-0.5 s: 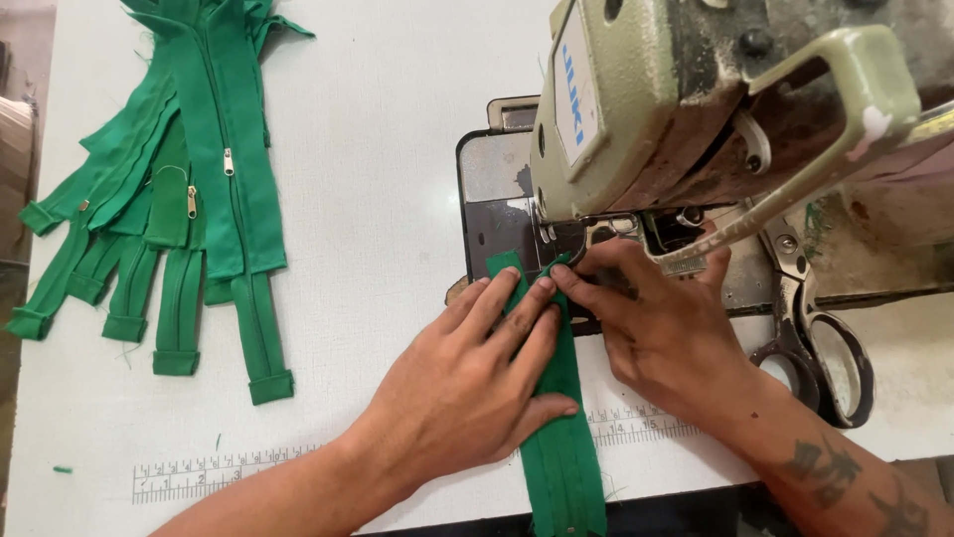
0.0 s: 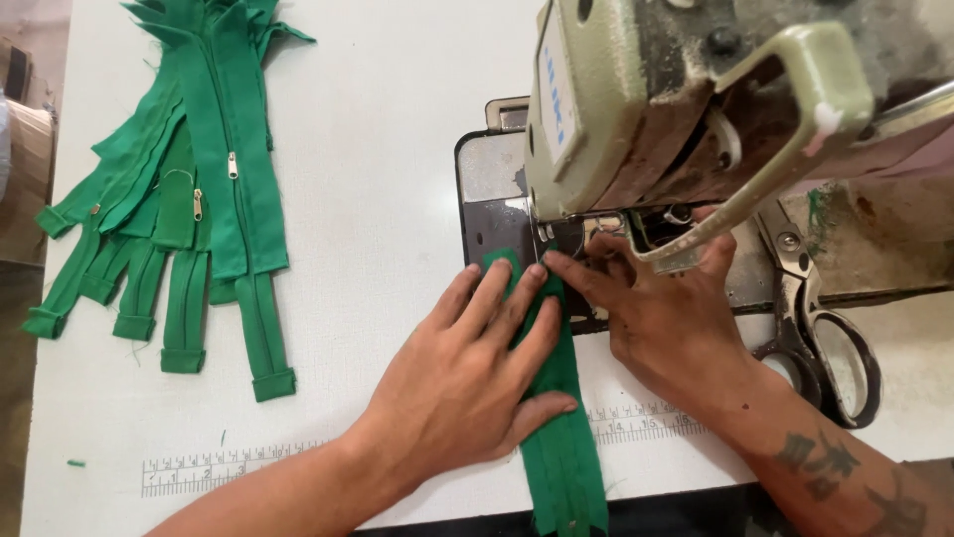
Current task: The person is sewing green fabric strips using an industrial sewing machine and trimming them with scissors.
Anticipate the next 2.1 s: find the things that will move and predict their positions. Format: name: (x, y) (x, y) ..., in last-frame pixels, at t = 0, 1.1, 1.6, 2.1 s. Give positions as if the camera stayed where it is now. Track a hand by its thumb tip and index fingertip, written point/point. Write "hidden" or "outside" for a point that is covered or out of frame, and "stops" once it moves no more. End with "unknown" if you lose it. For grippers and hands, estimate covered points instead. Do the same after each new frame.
green fabric strip with zipper: (556, 422) (542, 396) (532, 404) (534, 415)
left hand: (581, 404)/(551, 299) (559, 373)/(542, 277) (549, 373)/(532, 280) (553, 388)/(536, 289)
right hand: (619, 309)/(566, 245) (690, 183)/(589, 196) (838, 228)/(848, 205) outside

